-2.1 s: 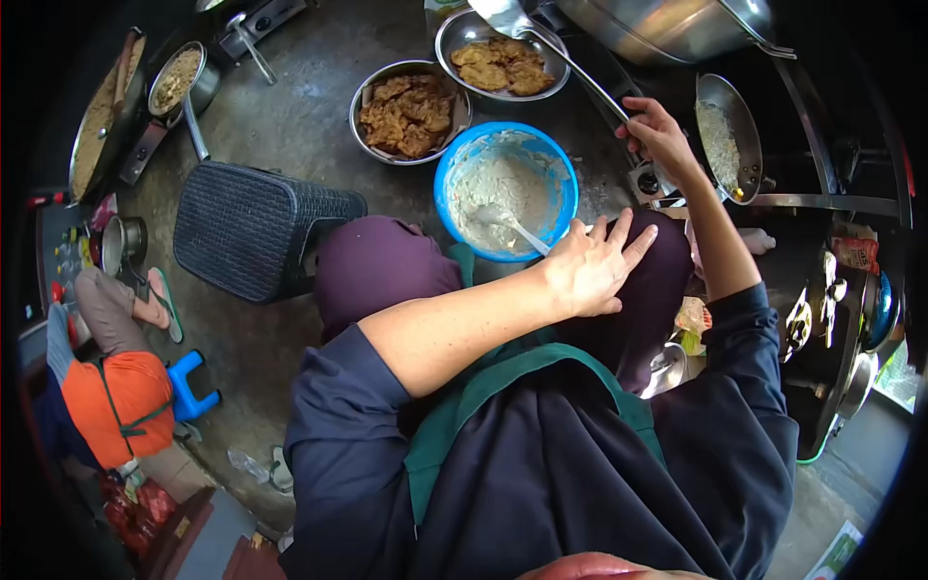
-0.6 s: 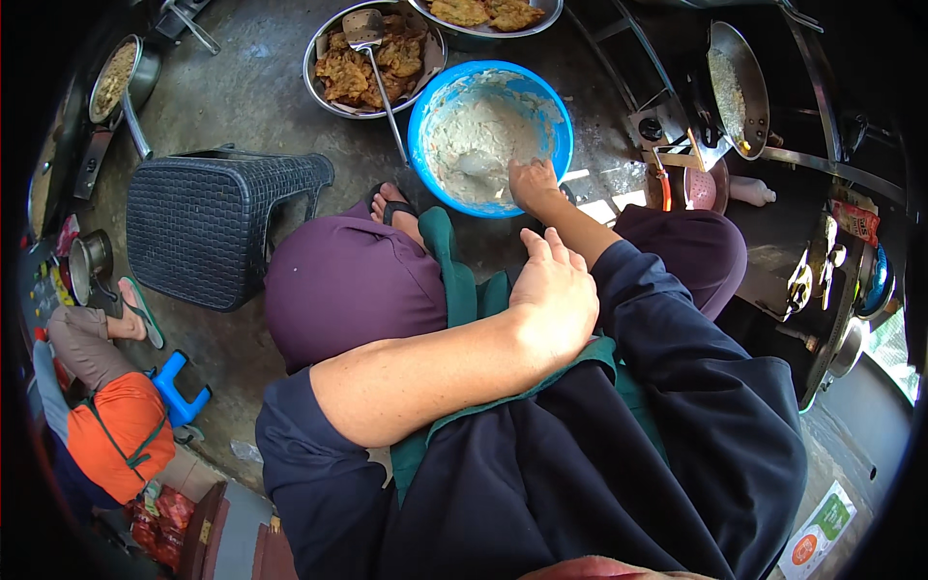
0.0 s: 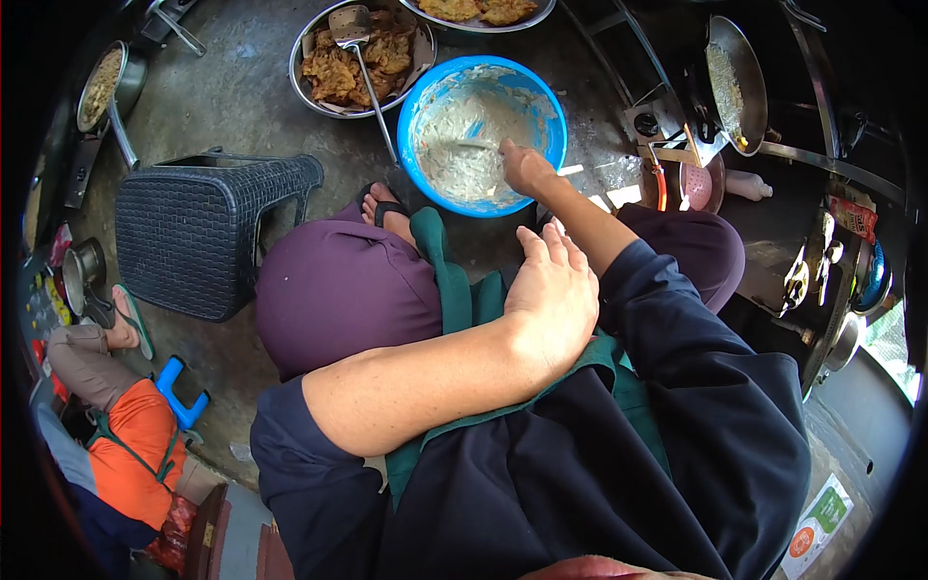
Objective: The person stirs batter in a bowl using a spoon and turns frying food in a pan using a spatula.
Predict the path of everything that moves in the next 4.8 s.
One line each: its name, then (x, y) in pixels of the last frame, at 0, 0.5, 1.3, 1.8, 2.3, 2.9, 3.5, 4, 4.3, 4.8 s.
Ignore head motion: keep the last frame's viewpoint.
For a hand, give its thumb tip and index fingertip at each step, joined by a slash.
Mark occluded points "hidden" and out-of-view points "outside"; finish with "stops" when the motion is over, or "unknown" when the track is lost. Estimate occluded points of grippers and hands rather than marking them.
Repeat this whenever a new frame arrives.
white plastic spoon: (487, 145) (466, 116) (492, 111) (496, 109) (473, 111) (472, 101) (473, 140) (474, 116) (462, 137) (480, 151)
right hand: (509, 154)/(505, 146) (484, 126)/(475, 118) (508, 123)/(501, 119) (511, 121)/(507, 115) (491, 126)/(486, 118) (486, 117)/(478, 108) (487, 149)/(480, 142) (491, 127)/(478, 120) (487, 142)/(473, 135) (494, 157)/(477, 151)

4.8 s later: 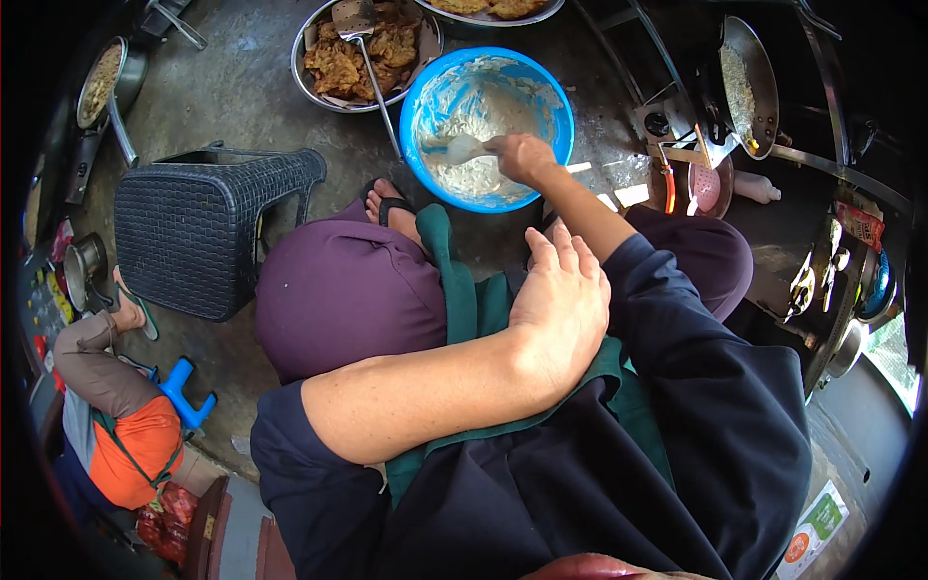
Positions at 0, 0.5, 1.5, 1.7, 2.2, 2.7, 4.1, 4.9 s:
white plastic spoon: (483, 148) (475, 144) (505, 153) (501, 171) (457, 147) (474, 146) (531, 119) (525, 92)
right hand: (497, 153)/(479, 147) (494, 154)/(476, 144) (529, 154)/(508, 153) (523, 171)/(507, 171) (478, 146)/(470, 147) (504, 149)/(480, 145) (538, 130)/(516, 125) (537, 110)/(534, 98)

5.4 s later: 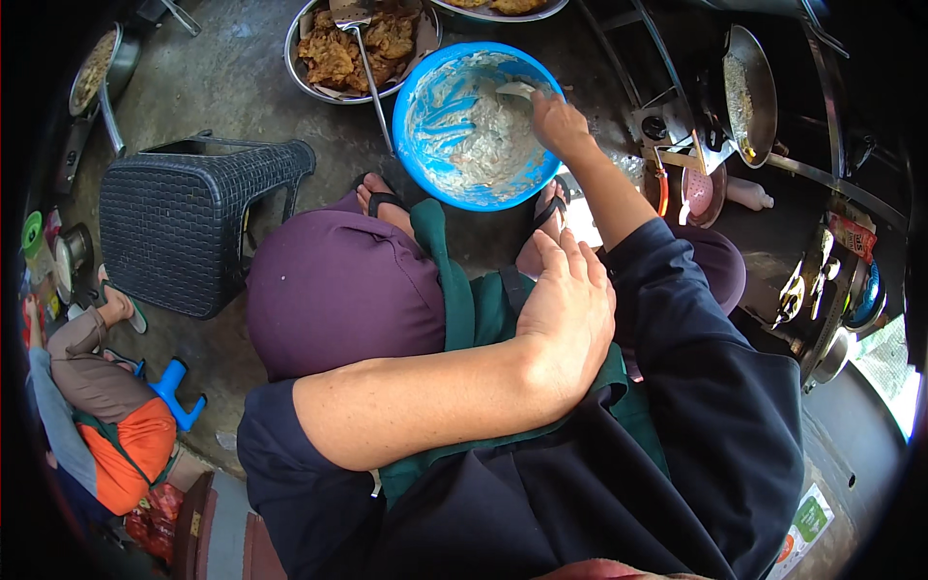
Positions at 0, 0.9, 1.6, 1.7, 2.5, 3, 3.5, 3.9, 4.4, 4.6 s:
white plastic spoon: (529, 93) (522, 101) (493, 147) (503, 147) (501, 91) (524, 96) (534, 108) (531, 101) (532, 119) (540, 127)
right hand: (543, 112)/(543, 108) (531, 122)/(526, 112) (518, 154)/(513, 147) (520, 152)/(514, 147) (509, 113)/(506, 104) (524, 115)/(518, 108) (542, 124)/(540, 119) (545, 119)/(544, 116) (545, 128)/(547, 125) (544, 139)/(548, 137)

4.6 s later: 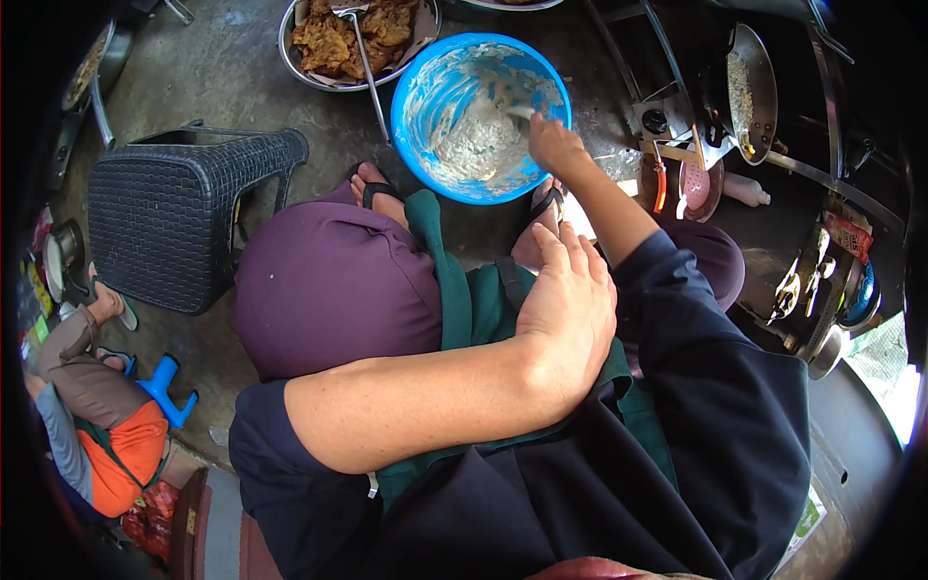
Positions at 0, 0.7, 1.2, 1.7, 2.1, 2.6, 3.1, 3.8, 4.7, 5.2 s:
white plastic spoon: (531, 116) (523, 88) (531, 93) (534, 107) (538, 111) (537, 114) (555, 107) (557, 105) stops
right hand: (535, 128)/(539, 126) (535, 109)/(535, 103) (540, 113)/(541, 105) (544, 121)/(540, 108) (548, 126)/(542, 112) (551, 132)/(542, 120) (571, 122)/(561, 112) (573, 116)/(559, 111) (574, 108)/(572, 109) (573, 106)/(570, 107)

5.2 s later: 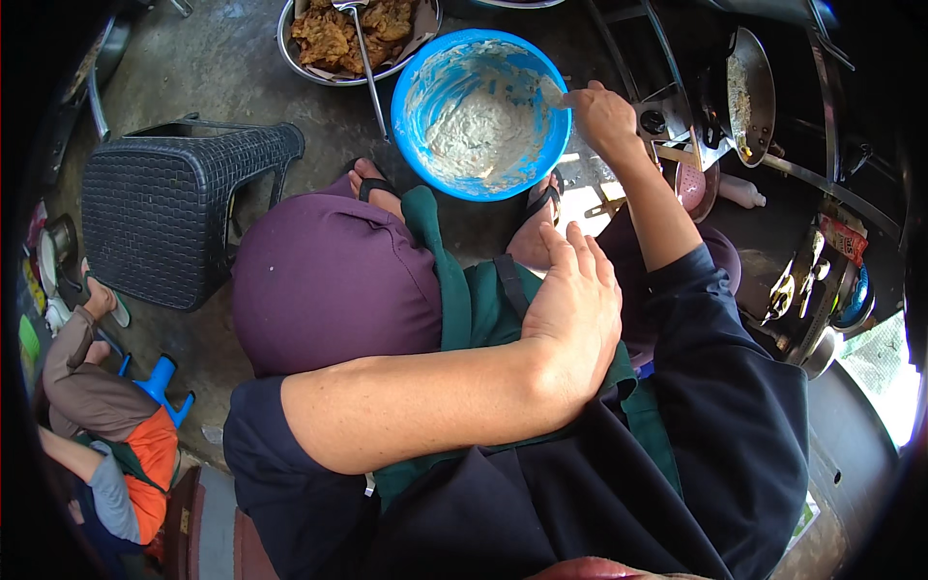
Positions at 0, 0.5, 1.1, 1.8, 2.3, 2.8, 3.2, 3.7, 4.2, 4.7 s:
white plastic spoon: (561, 99) (558, 104) (527, 117) (541, 119) (541, 121) (540, 125) (534, 130) (533, 131) (533, 146) (538, 145)
right hand: (579, 106)/(575, 107) (573, 114)/(560, 109) (548, 123)/(536, 118) (550, 134)/(553, 130) (546, 141)/(548, 132) (553, 143)/(555, 133) (549, 142)/(552, 144) (557, 146)/(553, 141) stops

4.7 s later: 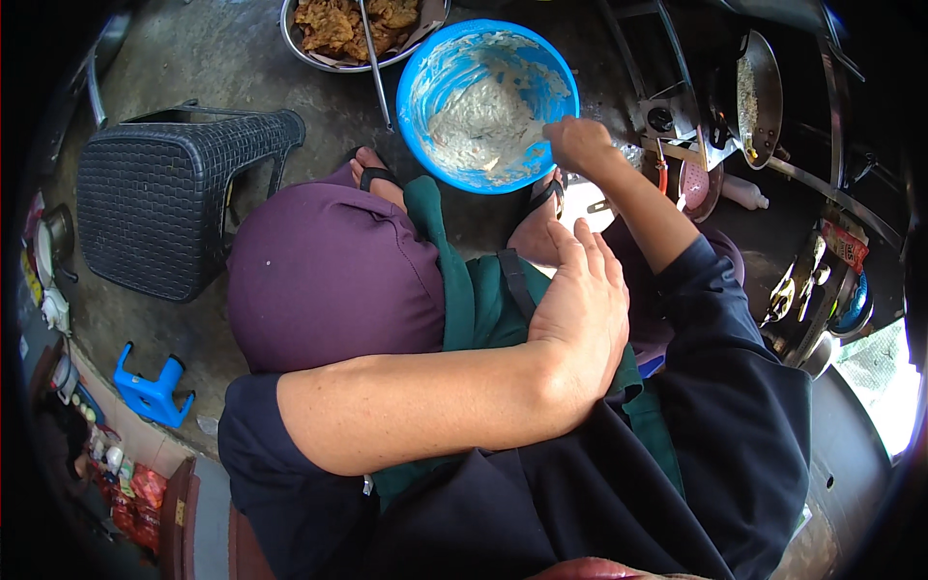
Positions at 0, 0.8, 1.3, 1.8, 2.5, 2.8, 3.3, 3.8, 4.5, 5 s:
white plastic spoon: (539, 139) (542, 142) (545, 137) (537, 130) (518, 161) (504, 144) (513, 148) (489, 126) (466, 145) (462, 143)
right hand: (556, 142)/(557, 142) (564, 143)/(563, 140) (569, 133)/(566, 129) (557, 132)/(554, 124) (541, 162)/(532, 159) (527, 146)/(524, 146) (542, 154)/(530, 152) (514, 130)/(507, 128) (491, 157)/(477, 146) (490, 155)/(476, 146)

